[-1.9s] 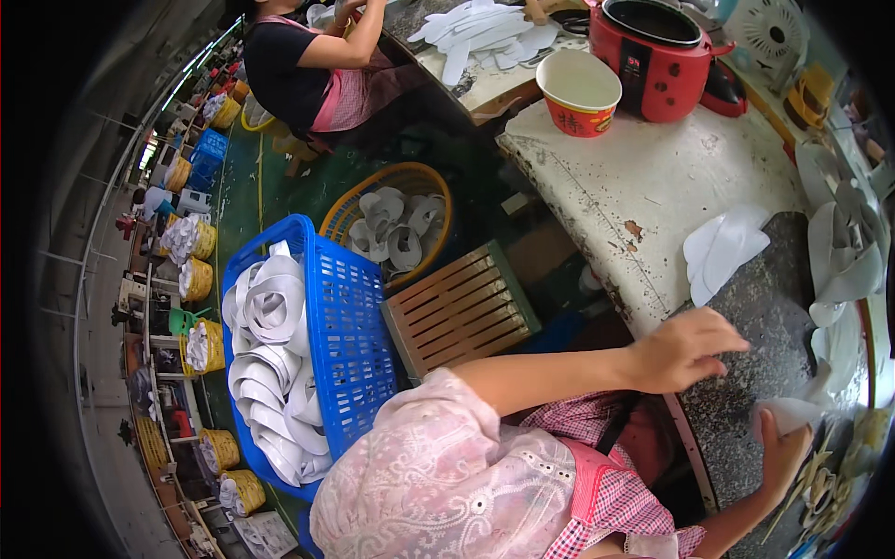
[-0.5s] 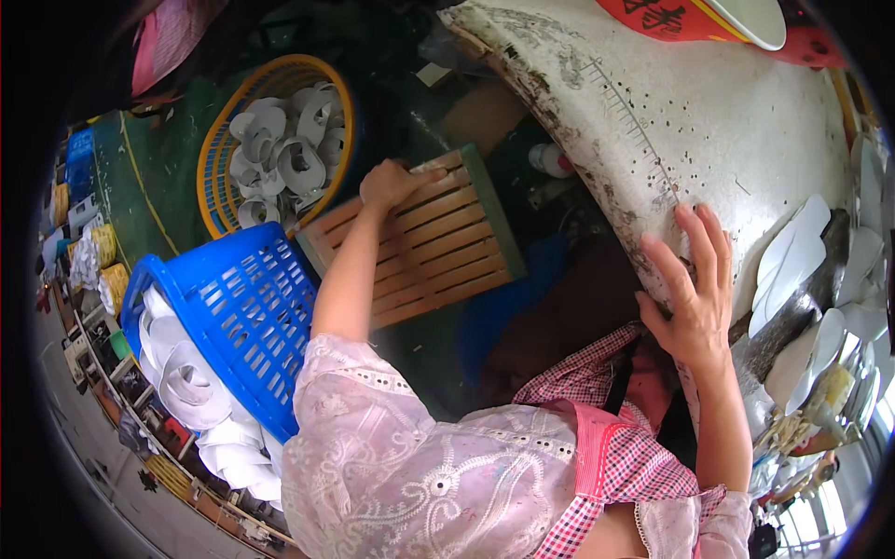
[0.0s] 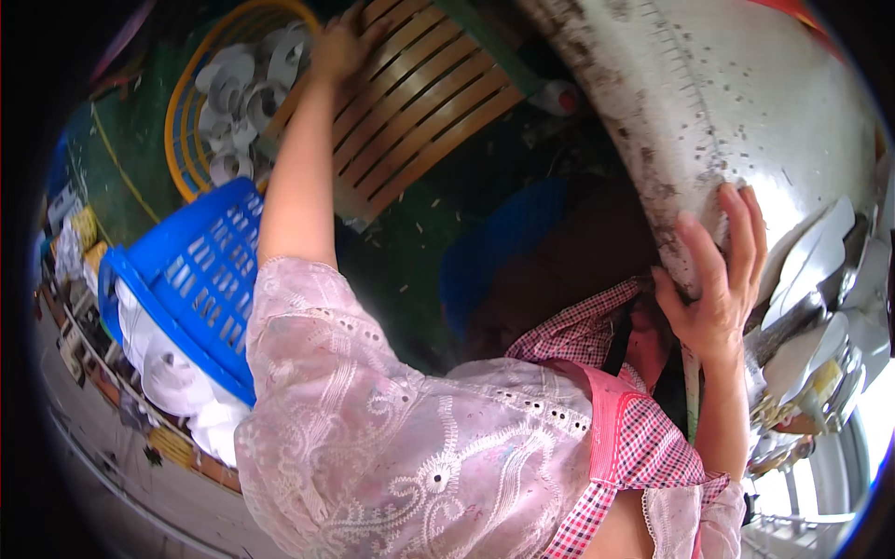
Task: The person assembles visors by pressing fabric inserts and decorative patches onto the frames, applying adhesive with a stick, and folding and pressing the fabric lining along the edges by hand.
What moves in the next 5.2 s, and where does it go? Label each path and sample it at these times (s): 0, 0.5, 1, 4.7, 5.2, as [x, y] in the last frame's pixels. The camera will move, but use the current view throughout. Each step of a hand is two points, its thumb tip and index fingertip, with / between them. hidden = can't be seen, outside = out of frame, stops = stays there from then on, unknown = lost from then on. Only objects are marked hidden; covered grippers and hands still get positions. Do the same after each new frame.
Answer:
wooden slatted stool: [399, 98] [383, 149] stops
left hand: [385, 25]/[363, 25] [490, 289]/[460, 272] [527, 332]/[502, 318] unknown
right hand: [674, 270]/[678, 217] [632, 269]/[641, 194] [640, 272]/[674, 194] [750, 116]/[754, 25] [619, 133]/[582, 62]

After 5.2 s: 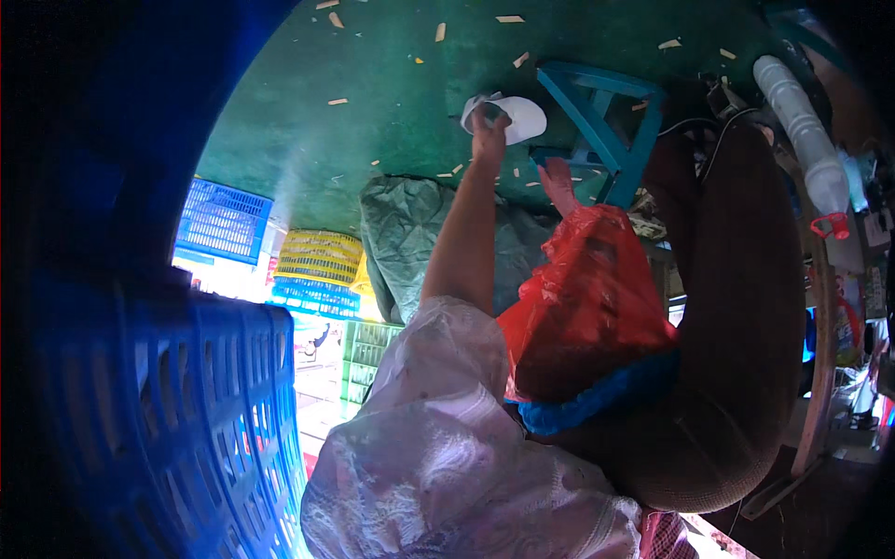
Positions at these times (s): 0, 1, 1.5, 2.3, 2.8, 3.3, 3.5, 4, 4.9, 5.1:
white ring-shaped fabric piece: [505, 119] [643, 155] hidden hidden hidden hidden hidden hidden hidden hidden
left hand: [509, 117]/[484, 103] [542, 279]/[526, 288] unknown

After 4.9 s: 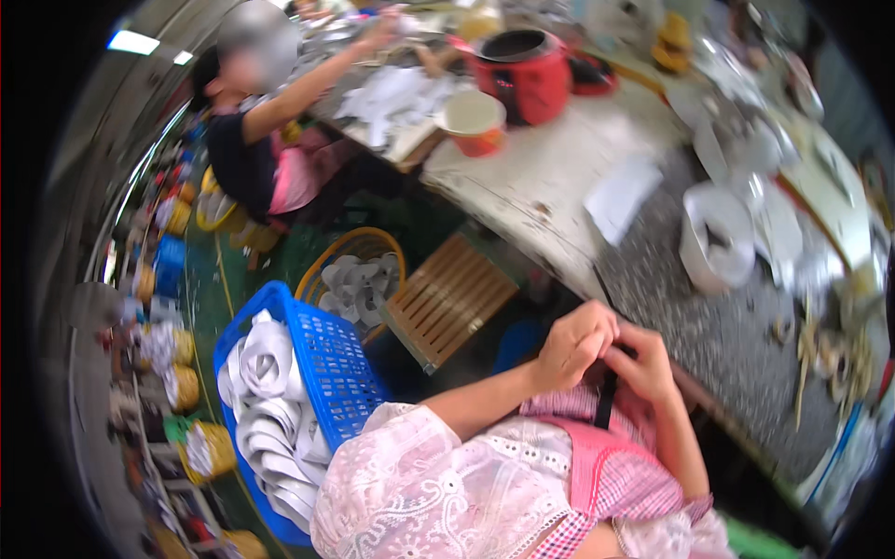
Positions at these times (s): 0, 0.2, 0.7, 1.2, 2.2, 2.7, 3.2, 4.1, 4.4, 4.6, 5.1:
white ring-shaped piece with rhinestone bow: [716, 238] [716, 238] [713, 230] [751, 265] [729, 287] [717, 284] [708, 278] [701, 286] [698, 271] [713, 277] [711, 280]
left hand: [591, 331]/[595, 347] [653, 388]/[641, 383] [679, 254]/[668, 255] [730, 323]/[739, 288] [698, 325]/[709, 296] [686, 303]/[680, 295] [667, 292]/[670, 285] [662, 312]/[664, 303] [678, 313]/[688, 292] [681, 312]/[688, 301] [685, 315]/[700, 297]
right hand: [603, 356]/[596, 337] [655, 340]/[651, 326] [703, 289]/[713, 264] [754, 325]/[744, 295] [723, 314]/[729, 299] [719, 307]/[719, 300] [719, 319]/[718, 300] [699, 312]/[717, 293] [706, 305]/[718, 289] [696, 311]/[715, 304] [724, 328]/[730, 304]

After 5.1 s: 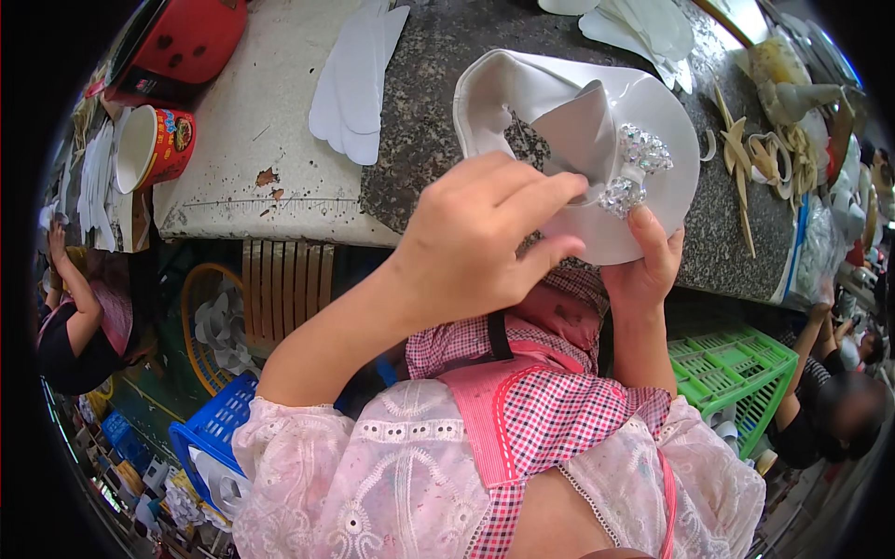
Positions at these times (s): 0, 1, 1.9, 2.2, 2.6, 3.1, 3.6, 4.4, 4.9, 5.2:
white ring-shaped piece with rhinestone bow: [580, 151] [583, 116] [548, 102] [538, 171] [596, 228] [614, 165] [585, 150] [600, 151] [607, 128] [620, 196]
left hand: [553, 228]/[570, 195] [550, 202]/[566, 166] [519, 172]/[521, 142] [503, 230]/[509, 212] [559, 286]/[576, 258] [573, 222]/[578, 200] [592, 152]/[589, 150] [614, 135]/[597, 116] [597, 168]/[584, 143] [615, 202]/[605, 182]
right hand: [629, 216]/[624, 162] [617, 202]/[630, 181] [562, 153]/[581, 116] [617, 224]/[578, 163] [654, 232]/[640, 182] [644, 174]/[639, 128] [645, 194]/[622, 142] [647, 176]/[623, 132] [661, 177]/[632, 130] [641, 261]/[626, 205]

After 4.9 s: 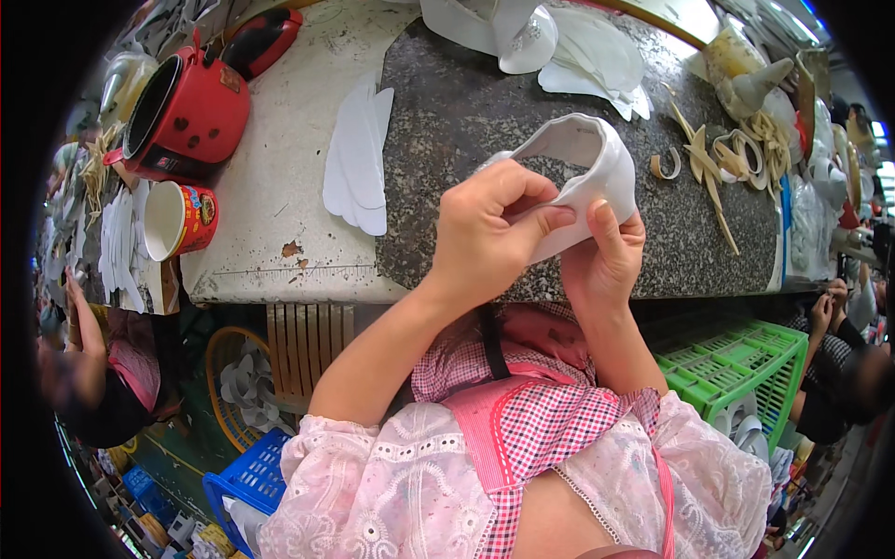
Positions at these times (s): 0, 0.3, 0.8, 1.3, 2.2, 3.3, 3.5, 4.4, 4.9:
white ring-shaped piece with rhinestone bow: [566, 182] [586, 236] [512, 161] [523, 135] [542, 171] [536, 170] [536, 153] [601, 167] [505, 176]
left hand: [562, 217]/[549, 199] [580, 242]/[571, 228] [529, 232]/[549, 219] [529, 211]/[534, 202] [498, 242]/[511, 233] [497, 232]/[515, 220] [516, 208]/[527, 195] [528, 257]/[551, 231] [504, 249]/[508, 217]
right hand: [616, 213]/[591, 176] [614, 285]/[594, 241] [579, 233]/[596, 201] [553, 209]/[557, 203] [569, 258]/[551, 225] [572, 225]/[566, 204] [565, 219]/[563, 196] [651, 162]/[605, 136] [556, 229]/[541, 203]

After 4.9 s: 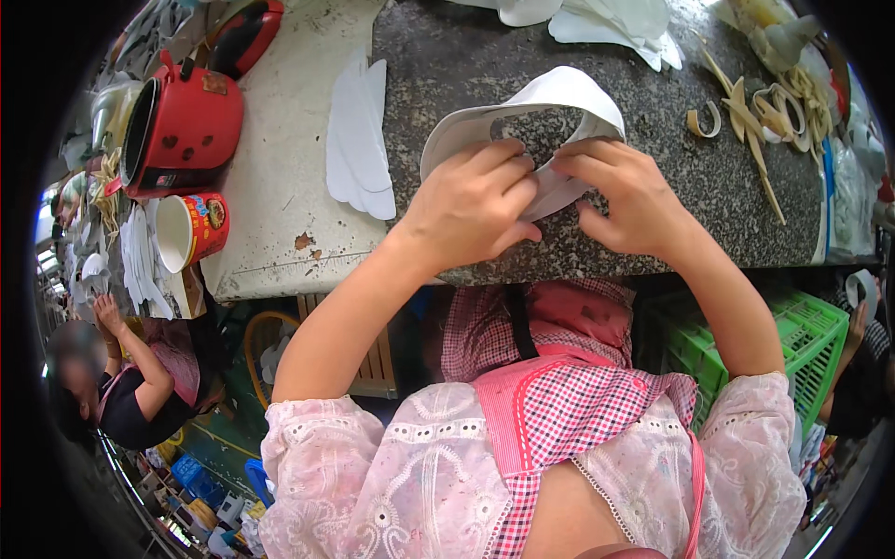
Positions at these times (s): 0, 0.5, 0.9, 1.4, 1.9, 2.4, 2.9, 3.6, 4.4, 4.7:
white ring-shaped piece with rhinestone bow: [524, 140] [523, 135] [519, 129] [535, 134] [538, 139] [540, 121] [535, 122] [516, 123] stops
left hand: [529, 222]/[531, 186] [516, 199]/[517, 189] [527, 187]/[536, 165] [529, 197]/[542, 174] [522, 248]/[529, 196] [488, 203]/[513, 171] [514, 205]/[523, 181] [519, 142]/[524, 142] [517, 236]/[527, 177] [490, 247]/[507, 187]
right hand: [587, 196]/[568, 168] [587, 178]/[586, 166] [579, 166]/[576, 155] [585, 182]/[580, 168] [588, 212]/[571, 177] [608, 179]/[588, 158] [561, 210]/[555, 165] [535, 188]/[544, 171] [556, 233]/[545, 160] [587, 226]/[565, 166]

